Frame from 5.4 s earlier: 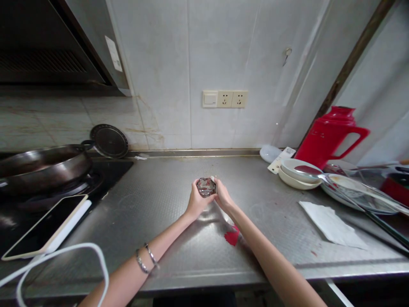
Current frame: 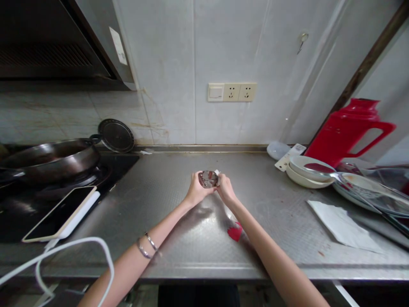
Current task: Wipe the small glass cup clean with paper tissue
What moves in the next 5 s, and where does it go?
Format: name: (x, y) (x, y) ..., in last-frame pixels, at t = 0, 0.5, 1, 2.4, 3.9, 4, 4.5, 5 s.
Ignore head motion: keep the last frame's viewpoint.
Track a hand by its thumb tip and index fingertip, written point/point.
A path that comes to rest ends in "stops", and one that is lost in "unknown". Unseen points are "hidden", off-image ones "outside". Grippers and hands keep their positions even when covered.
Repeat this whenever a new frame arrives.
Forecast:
small glass cup: (208, 179) (213, 183) (206, 181) (214, 185) (213, 185) (212, 185) (214, 179) (208, 180)
left hand: (216, 189)/(204, 173) (219, 194)/(208, 172) (217, 190)/(201, 173) (220, 198)/(212, 176) (220, 197)/(210, 176) (219, 196)/(209, 177) (219, 189)/(207, 174) (217, 190)/(203, 174)

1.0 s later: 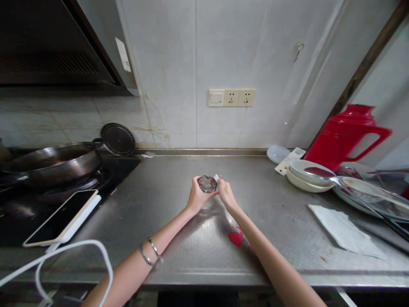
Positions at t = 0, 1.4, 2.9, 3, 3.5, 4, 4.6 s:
small glass cup: (207, 184) (215, 189) (214, 189) (213, 189) (214, 183) (209, 184) (213, 186)
small folded white tissue: (217, 178) hidden (222, 179) (221, 179) (225, 176) (220, 177) (222, 177)
left hand: (218, 193)/(202, 177) (221, 202)/(213, 180) (221, 201)/(211, 180) (219, 199)/(210, 181) (220, 193)/(208, 177) (218, 193)/(204, 178) (220, 197)/(209, 177)

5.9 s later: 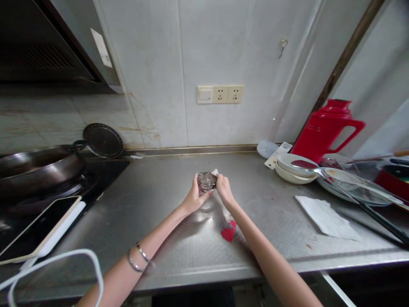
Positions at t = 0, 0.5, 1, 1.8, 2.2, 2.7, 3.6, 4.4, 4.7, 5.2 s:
small glass cup: (206, 182) (197, 180) (203, 183) (192, 175) (197, 178) (203, 184) (236, 182) (284, 193) (285, 194) (286, 196)
small folded white tissue: (215, 173) (209, 175) (212, 173) (211, 176) (201, 191) stops
left hand: (213, 193)/(201, 174) (209, 189)/(192, 174) (210, 193)/(198, 175) (200, 182)/(187, 171) (204, 188)/(193, 172) (209, 197)/(201, 175) (241, 197)/(234, 171) (293, 208)/(285, 185) (295, 209)/(286, 187) (293, 210)/(286, 189)
right hand: (216, 174)/(214, 182) (210, 178)/(209, 186) (214, 175)/(212, 184) (212, 176)/(214, 186) (207, 182)/(204, 184) (209, 191)/(205, 176) (244, 192)/(241, 176) (294, 203)/(288, 188) (295, 204)/(288, 190) (295, 204)/(288, 193)

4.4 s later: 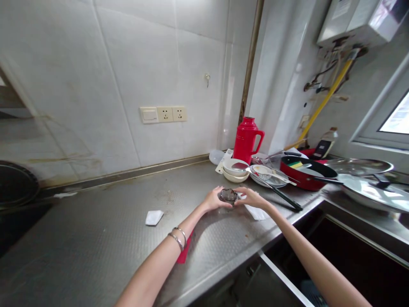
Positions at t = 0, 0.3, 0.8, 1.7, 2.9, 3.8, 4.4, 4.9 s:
left hand: (233, 209)/(227, 189) (234, 209)/(228, 191) (234, 210)/(228, 192) (229, 208)/(219, 187) (109, 229)/(110, 220) (111, 229)/(112, 221) (110, 230)/(111, 221) (120, 227)/(122, 219)
right hand: (234, 203)/(230, 192) (234, 204)/(230, 193) (234, 205)/(230, 195) (237, 198)/(233, 187) (173, 205)/(170, 200) (173, 206)/(171, 201) (172, 206)/(171, 201) (175, 206)/(172, 196)

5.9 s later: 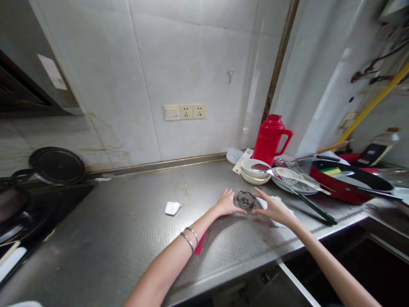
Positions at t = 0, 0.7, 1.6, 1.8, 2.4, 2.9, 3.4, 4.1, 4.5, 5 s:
small glass cup: (245, 201) (245, 201) (150, 200) (122, 210) (91, 229) stops
left hand: (248, 216)/(240, 194) (248, 213)/(244, 197) (147, 212)/(147, 193) (118, 224)/(119, 203) (87, 243)/(91, 221) (86, 245)/(89, 223) (86, 246)/(90, 223) (86, 246)/(89, 224) (80, 239)/(78, 218) (130, 220)/(135, 213)
right hand: (255, 209)/(254, 187) (252, 207)/(252, 186) (152, 209)/(157, 184) (123, 221)/(129, 192) (92, 241)/(100, 208) (91, 243)/(98, 211) (91, 243)/(98, 211) (91, 243)/(98, 211) (108, 231)/(105, 211) (164, 215)/(163, 211)

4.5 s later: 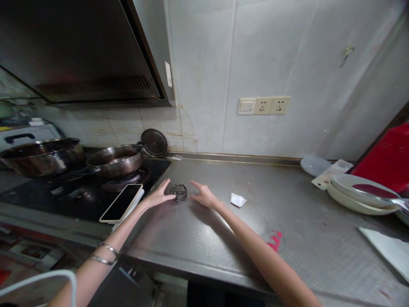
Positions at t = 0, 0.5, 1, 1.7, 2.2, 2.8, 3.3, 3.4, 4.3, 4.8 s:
small folded white tissue: (238, 200) (238, 200) (239, 195) (230, 198) (225, 204) (219, 198) (191, 199) (188, 201) (179, 199) (180, 199)
left hand: (175, 195)/(171, 180) (208, 194)/(211, 190) (223, 195)/(226, 190) (230, 199)/(229, 201) (225, 201)/(223, 202) (215, 195)/(211, 197) (189, 203)/(185, 199) (182, 204)/(178, 204) unknown
right hand: (191, 197)/(189, 181) (235, 201)/(232, 198) (237, 194)/(234, 195) (234, 189)/(231, 191) (234, 190)/(226, 191) (228, 195)/(227, 192) (199, 196)/(198, 194) (196, 197)/(195, 196) (191, 195)/(187, 190) (183, 203)/(180, 188)

